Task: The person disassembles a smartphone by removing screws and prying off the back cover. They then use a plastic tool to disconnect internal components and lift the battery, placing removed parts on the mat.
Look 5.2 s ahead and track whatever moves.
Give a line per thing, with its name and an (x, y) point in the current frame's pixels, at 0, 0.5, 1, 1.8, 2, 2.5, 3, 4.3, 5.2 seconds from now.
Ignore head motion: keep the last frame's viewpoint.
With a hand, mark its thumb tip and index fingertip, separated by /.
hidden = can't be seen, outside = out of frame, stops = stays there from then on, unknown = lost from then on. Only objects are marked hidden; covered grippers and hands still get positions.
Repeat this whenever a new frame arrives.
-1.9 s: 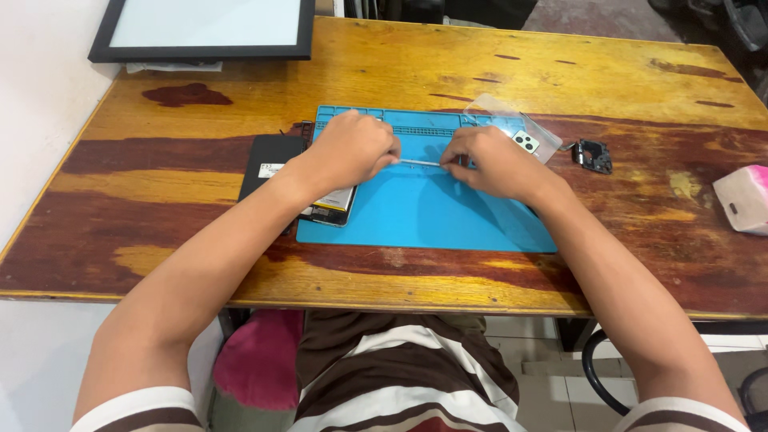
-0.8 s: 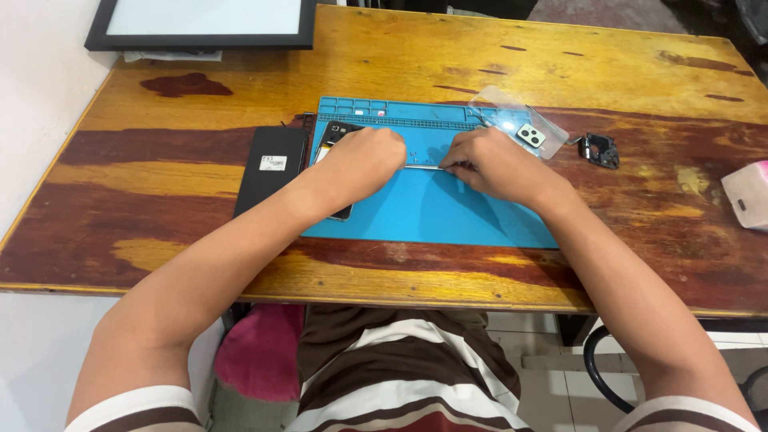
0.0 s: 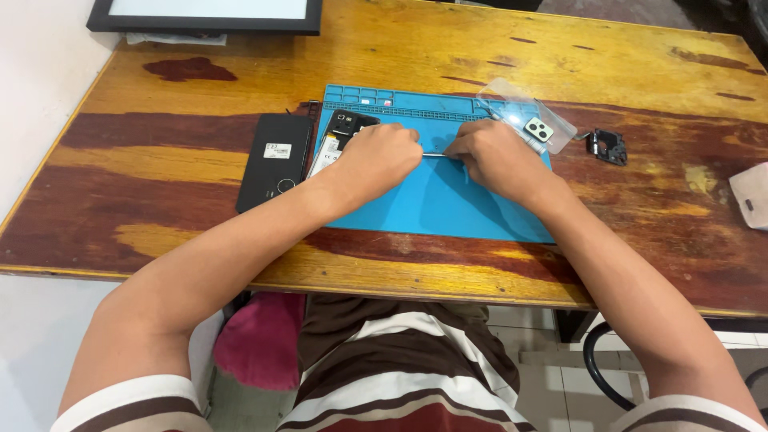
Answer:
thin metal pry tool: (431, 155) (428, 148) (427, 136) (387, 72) (380, 74) (379, 91) (383, 94) (384, 93) (423, 128)
left hand: (399, 160)/(397, 160) (399, 148)/(397, 149) (397, 137)/(393, 137) (353, 81)/(358, 76) (349, 85)/(352, 82) (344, 97)/(348, 99) (348, 96)/(355, 88) (346, 101)/(361, 82) (391, 86)/(393, 82)
right hand: (472, 159)/(447, 153) (468, 155)/(446, 147) (460, 142)/(449, 137) (415, 182)/(399, 148) (424, 168)/(413, 134) (444, 190)/(435, 153) (435, 157)/(434, 115) (443, 154)/(445, 130) (442, 141)/(433, 128)

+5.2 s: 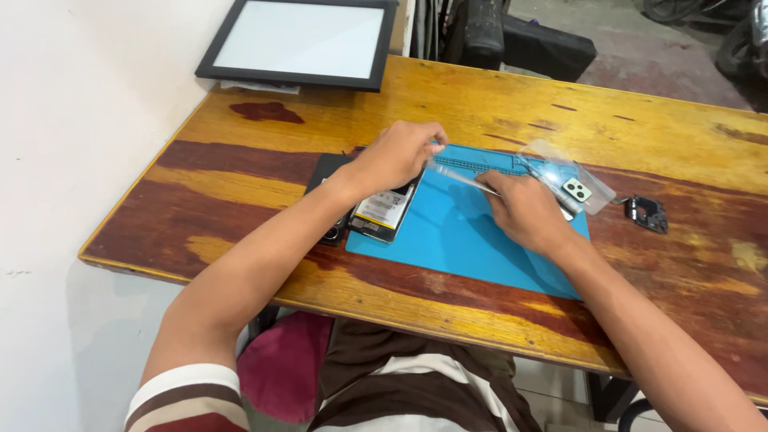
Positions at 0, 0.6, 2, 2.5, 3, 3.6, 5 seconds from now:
opened smartphone with exposed battery: (384, 206) (390, 204) (412, 171) (416, 171) (427, 171) (429, 171) (436, 175)
thin metal pry tool: (468, 181) (462, 208) (461, 182) (468, 192) (479, 180) (474, 184) (476, 186)
left hand: (443, 144)/(445, 140) (432, 197)/(389, 180) (396, 90)/(413, 135) (402, 92)/(416, 135) (420, 111)/(432, 152) (426, 113)/(434, 155) (439, 117)/(438, 161)
right hand: (484, 195)/(477, 182) (472, 219)/(477, 208) (466, 196)/(456, 171) (471, 204)/(458, 178) (485, 191)/(477, 172) (482, 194)/(476, 184) (481, 195)/(477, 186)

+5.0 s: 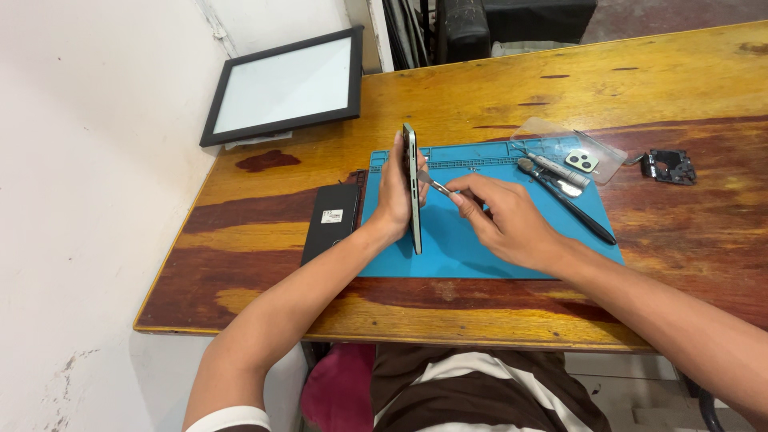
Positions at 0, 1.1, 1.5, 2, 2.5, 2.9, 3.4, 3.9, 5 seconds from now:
opened smartphone with exposed battery: (413, 188) (424, 190) (431, 192) (429, 194) (432, 202) (418, 198) (399, 187) (407, 187) (412, 165)
thin metal pry tool: (446, 192) (449, 190) (453, 196) (444, 203) (447, 202) (437, 216) (437, 235) (438, 233) hidden
left hand: (396, 133)/(410, 174) (403, 141)/(427, 178) (412, 147)/(444, 170) (408, 142)/(433, 177) (409, 148)/(438, 187) (388, 140)/(416, 177) (364, 139)/(397, 169) (374, 138)/(407, 167) (422, 157)/(410, 144)
right hand: (454, 201)/(449, 192) (451, 198)/(463, 206) (442, 211)/(455, 227) (416, 271)/(448, 224) (425, 284)/(457, 216) (422, 270)/(448, 232) (423, 254)/(443, 247) (428, 259)/(452, 232) (447, 239)/(452, 221)

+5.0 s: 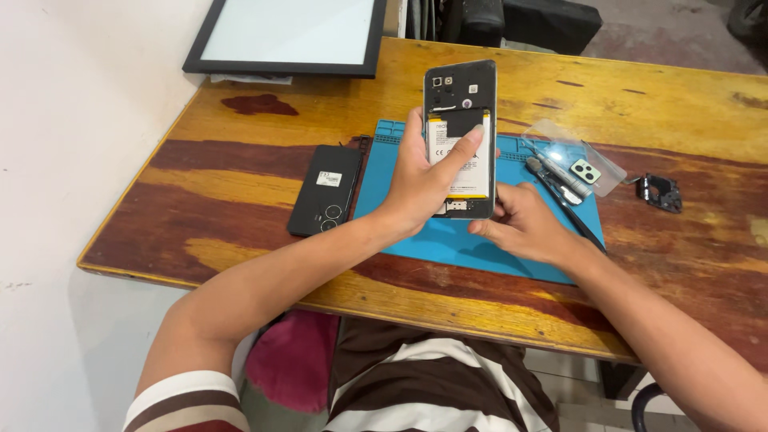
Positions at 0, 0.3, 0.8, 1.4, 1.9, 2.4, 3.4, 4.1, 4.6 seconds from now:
opened smartphone with exposed battery: (461, 142) (460, 139) (462, 138) (442, 133) (451, 133) (457, 131) (433, 110) (457, 130) (471, 168)
thin metal pry tool: hidden hidden hidden hidden (496, 213) (503, 208) (516, 196) (517, 179) (533, 157)
left hand: (477, 135)/(460, 118) (475, 138)/(455, 110) (472, 141)/(457, 117) (451, 128)/(439, 109) (453, 122)/(444, 117) (460, 117)/(453, 113) (447, 94)/(430, 87) (475, 117)/(461, 109) (477, 120)/(480, 162)
right hand: (466, 226)/(472, 210) (463, 227)/(468, 220) (459, 226)/(464, 223) (458, 213)/(460, 210) (465, 204)/(471, 200) (476, 206)/(475, 212) (491, 182)/(497, 187) (491, 174)/(493, 183) (535, 155)/(521, 162)

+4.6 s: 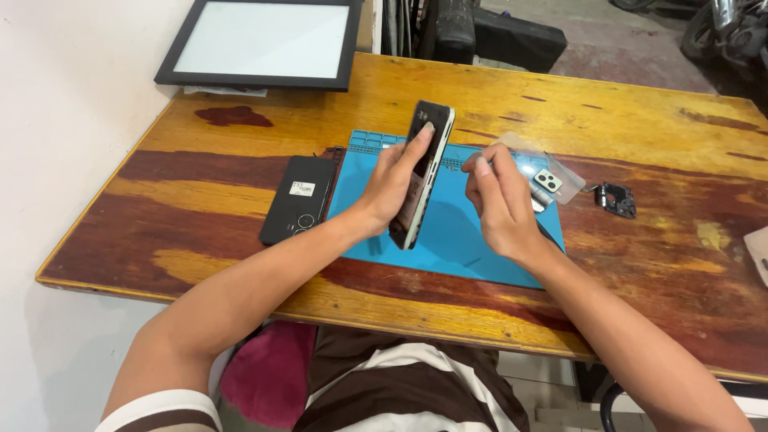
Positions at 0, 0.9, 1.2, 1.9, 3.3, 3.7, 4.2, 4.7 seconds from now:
opened smartphone with exposed battery: (422, 175) (435, 206) (436, 207) (439, 201) (438, 200) (440, 202) (438, 199) (408, 167)
thin metal pry tool: (478, 164) (491, 177) (489, 185) (496, 180) (504, 166) (506, 163) (484, 177) (532, 149)
phone midframe with black cover plate: hidden hidden hidden hidden hidden hidden (458, 185) (484, 158)
left hand: (425, 130)/(431, 169) (433, 160)/(458, 194) (433, 165)/(454, 197) (443, 163)/(441, 183) (463, 201)/(463, 186) (464, 215)/(461, 156) (464, 215)/(442, 150) (411, 145)/(406, 137)
right hand: (479, 163)/(468, 170) (463, 185)/(465, 141) (474, 182)/(464, 147) (481, 153)/(471, 137) (489, 144)/(485, 158) (472, 153)/(476, 142) (454, 188)/(458, 141) (507, 134)/(500, 134)

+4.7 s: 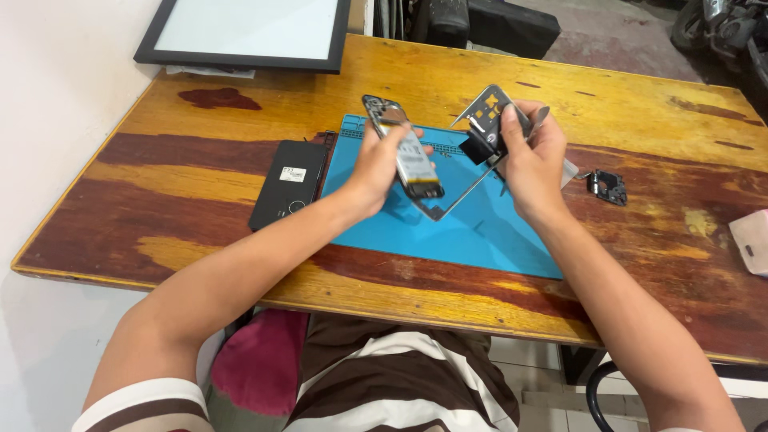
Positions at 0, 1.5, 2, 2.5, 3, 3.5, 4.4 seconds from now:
opened smartphone with exposed battery: (403, 148) (393, 197) stops
thin metal pry tool: (532, 128) (470, 175) (469, 174) (468, 174) (476, 165) (472, 167) (467, 178)
phone midframe with black cover plate: (482, 138) (468, 199) (463, 195) stops
left hand: (407, 125)/(402, 117) (390, 189)/(359, 176) (391, 190)/(357, 180) (384, 155)/(344, 166) (338, 162)/(297, 135) (354, 158)/(311, 126) (390, 196)/(381, 148)
right hand: (507, 113)/(499, 113) (453, 183)/(464, 169) (439, 199)/(464, 168) (438, 212)/(467, 169) (453, 180)/(490, 185) (453, 189)/(491, 194) (452, 188)/(480, 195)

